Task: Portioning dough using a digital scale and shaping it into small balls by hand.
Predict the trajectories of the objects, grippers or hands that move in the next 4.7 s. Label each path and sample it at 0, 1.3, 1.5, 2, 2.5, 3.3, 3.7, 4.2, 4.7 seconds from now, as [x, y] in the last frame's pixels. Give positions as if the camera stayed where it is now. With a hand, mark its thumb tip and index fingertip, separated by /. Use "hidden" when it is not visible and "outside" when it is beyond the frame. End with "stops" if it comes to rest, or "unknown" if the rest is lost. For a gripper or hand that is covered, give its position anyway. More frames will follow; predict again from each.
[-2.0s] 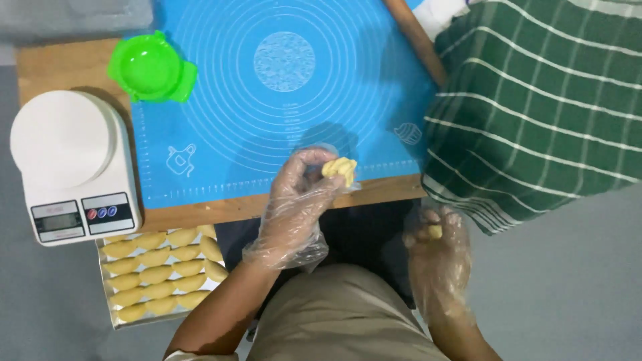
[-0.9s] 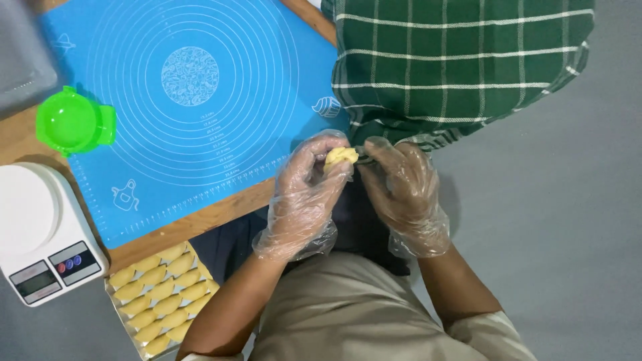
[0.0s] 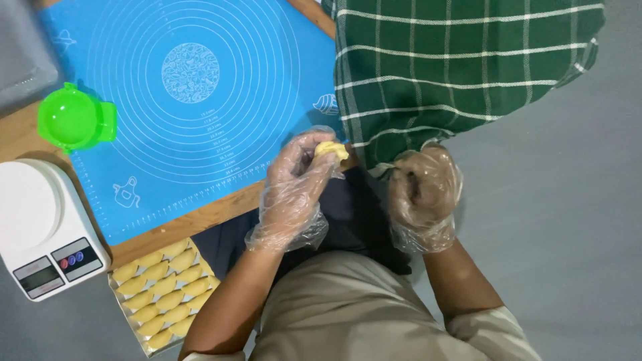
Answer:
large yellow dough lump: [332, 150] [307, 162] [340, 162] [351, 158] [352, 160] [340, 154] [344, 158] [327, 156] [315, 156]
small yellow dough piece: hidden [403, 179] [407, 186] [395, 172] [390, 173] [391, 166] [395, 164] [400, 162] hidden
left hand: [333, 153]/[327, 132] [300, 156]/[299, 131] [338, 155]/[337, 129] [350, 147]/[351, 130] [352, 146]/[354, 132] [333, 130]/[341, 128] [341, 132]/[347, 132] [325, 130]/[335, 132] [310, 130]/[321, 133]
right hand: [400, 165]/[399, 162] [409, 163]/[413, 167] [413, 164]/[417, 165] [363, 169]/[386, 142] [378, 166]/[384, 159] [369, 163]/[378, 151] [362, 161]/[373, 156] [385, 155]/[393, 153] [389, 153]/[395, 150]

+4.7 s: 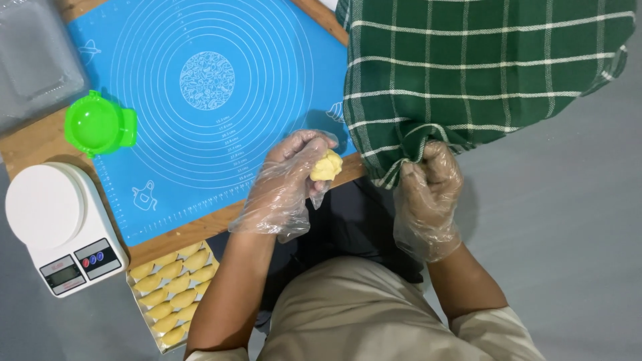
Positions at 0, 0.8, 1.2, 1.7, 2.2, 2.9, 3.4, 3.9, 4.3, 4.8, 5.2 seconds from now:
large yellow dough lump: [326, 165] [310, 160] [297, 161] [329, 164] [352, 166] [325, 163] [252, 161] [234, 181] [218, 183] [189, 182] [175, 189]
green checked cloth: [475, 66] [478, 65] [481, 62] [477, 63] [469, 63] [471, 65] [461, 63] stops
left hand: [321, 140]/[332, 143] [306, 135]/[317, 138] [290, 134]/[306, 138] [320, 137]/[333, 138] [348, 139]/[356, 141] [317, 136]/[327, 141] [244, 135]/[260, 137] [227, 155]/[242, 155] [215, 159]/[225, 158] [188, 158]/[203, 159] [173, 163]/[192, 163]
right hand: [401, 163]/[407, 161] [413, 156]/[412, 141] [412, 162]/[412, 153] [383, 174]/[395, 154] [367, 169]/[371, 153] [398, 167]/[392, 174] [409, 186]/[411, 173] [267, 181]/[258, 147] [264, 185]/[252, 192] [289, 210]/[275, 199] [208, 187]/[195, 160]

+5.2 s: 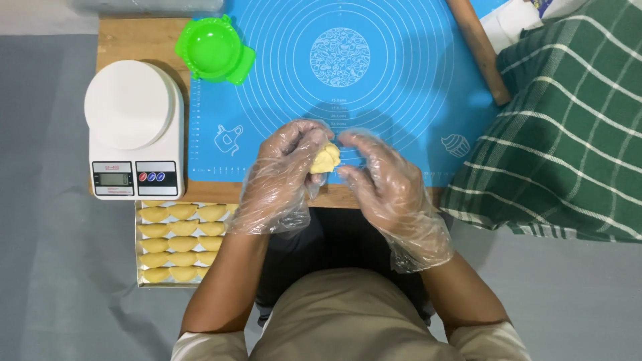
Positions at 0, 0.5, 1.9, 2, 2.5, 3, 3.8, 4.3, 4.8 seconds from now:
large yellow dough lump: [325, 158] [307, 151] [235, 124] [226, 132] [133, 126] [124, 102] stops
small yellow dough piece: hidden hidden [328, 89] [327, 93] [254, 100] [251, 96] [321, 120] [333, 120] [357, 167]
left hand: [322, 131]/[332, 137] [300, 124]/[312, 131] [218, 112]/[226, 99] [202, 120]/[214, 106] [123, 135]/[99, 98] [100, 113]/[97, 87] outside outside [237, 140]/[232, 112]
right hand: [343, 168]/[348, 138] [411, 180]/[394, 182] [316, 97]/[309, 77] [315, 98]/[309, 88] [251, 107]/[238, 90] [251, 106]/[237, 90] [315, 123]/[321, 114] [326, 127]/[329, 111] [359, 172]/[364, 162]

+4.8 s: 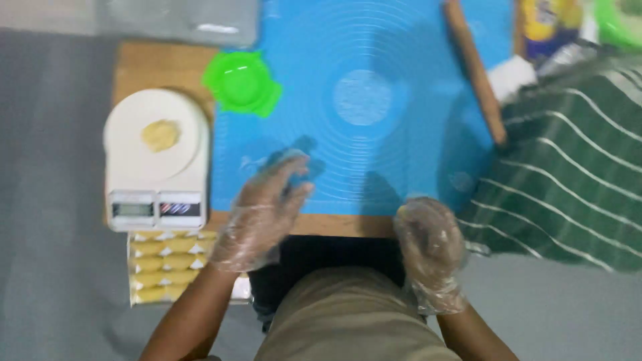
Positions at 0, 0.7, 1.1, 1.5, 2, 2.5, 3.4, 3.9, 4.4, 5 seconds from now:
large yellow dough lump: [160, 135] [160, 135] [160, 135] [160, 135] [178, 129] [195, 122] [323, 103] [349, 95] [368, 102] [369, 103]
green checked cloth: [572, 170] outside outside outside [580, 181] stops
white paper tissue: [512, 78] [512, 78] [512, 78] [512, 78] [529, 68] [550, 55] [363, 121] [361, 124] [365, 133] [373, 141]
left hand: [305, 180]/[303, 155] [601, 204]/[554, 181] outside [588, 215]/[538, 203] [283, 114]/[281, 96] [193, 129]/[184, 108] [331, 116]/[325, 79] [355, 106]/[353, 69] [372, 111]/[371, 76] [371, 111]/[371, 78]
right hand: [402, 216]/[411, 210] [447, 238]/[453, 229] [525, 212]/[551, 202] [530, 157]/[558, 152] [511, 89]/[521, 90] [570, 58]/[563, 66] [391, 113]/[386, 105] [385, 126]/[393, 90] [373, 126]/[392, 98] [398, 120]/[392, 122]

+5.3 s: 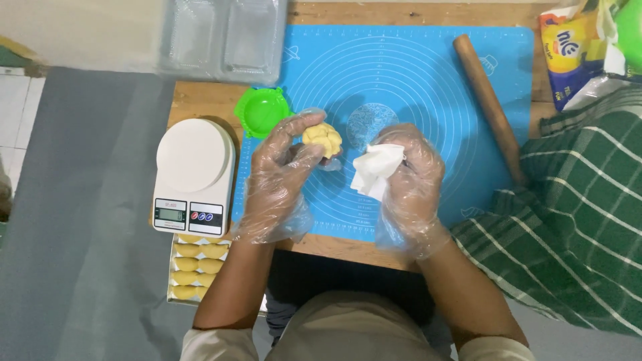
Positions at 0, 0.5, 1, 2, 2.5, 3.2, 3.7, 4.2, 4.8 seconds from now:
large yellow dough lump: [322, 139] [332, 146] [334, 152] [233, 136] [234, 144] [285, 122] [326, 100] [363, 108] [356, 112]
white paper tissue: [376, 169] [388, 174] [387, 171] [479, 147] [411, 316] hidden hidden hidden hidden
left hand: [322, 146]/[318, 115] [332, 153]/[329, 124] [334, 159]/[332, 130] [239, 140]/[232, 112] [237, 142]/[237, 119] [295, 125]/[303, 99] [327, 86]/[343, 78] [368, 120]/[372, 85] [369, 113]/[370, 105]
right hand: [378, 149]/[373, 153] [370, 160]/[380, 155] [382, 149]/[383, 150] [499, 142]/[481, 114] [424, 304]/[413, 302] [355, 256]/[346, 252] [350, 245]/[340, 232] [363, 119]/[368, 96] [359, 128]/[364, 99]

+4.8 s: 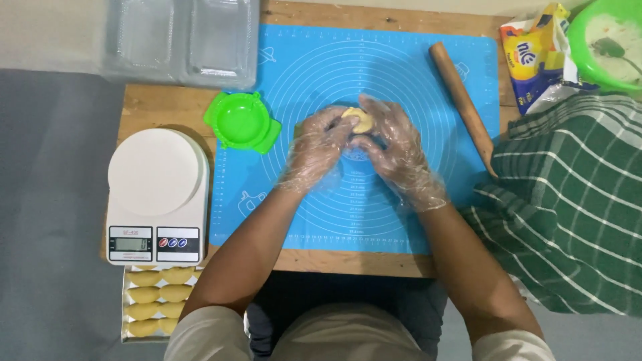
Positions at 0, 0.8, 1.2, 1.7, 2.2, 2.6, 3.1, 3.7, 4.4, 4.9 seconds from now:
large yellow dough lump: [357, 120] [362, 126] [366, 128] [368, 127] [367, 129] [364, 133] [365, 125] [369, 129] [367, 129] [366, 134]
left hand: [364, 120]/[364, 112] [367, 125]/[361, 112] [362, 124]/[364, 119] [365, 126]/[364, 115] [369, 132]/[363, 119] [361, 122]/[359, 112] [368, 133]/[359, 116] [374, 132]/[369, 116] [372, 129]/[365, 109] [369, 129]/[368, 115]
right hand: [354, 135]/[358, 106] [358, 132]/[368, 119] [361, 137]/[368, 115] [361, 138]/[369, 107] [364, 136]/[368, 113] [361, 140]/[366, 115] [366, 137]/[371, 115] [369, 135]/[373, 120] [369, 136]/[371, 122] [371, 137]/[376, 128]

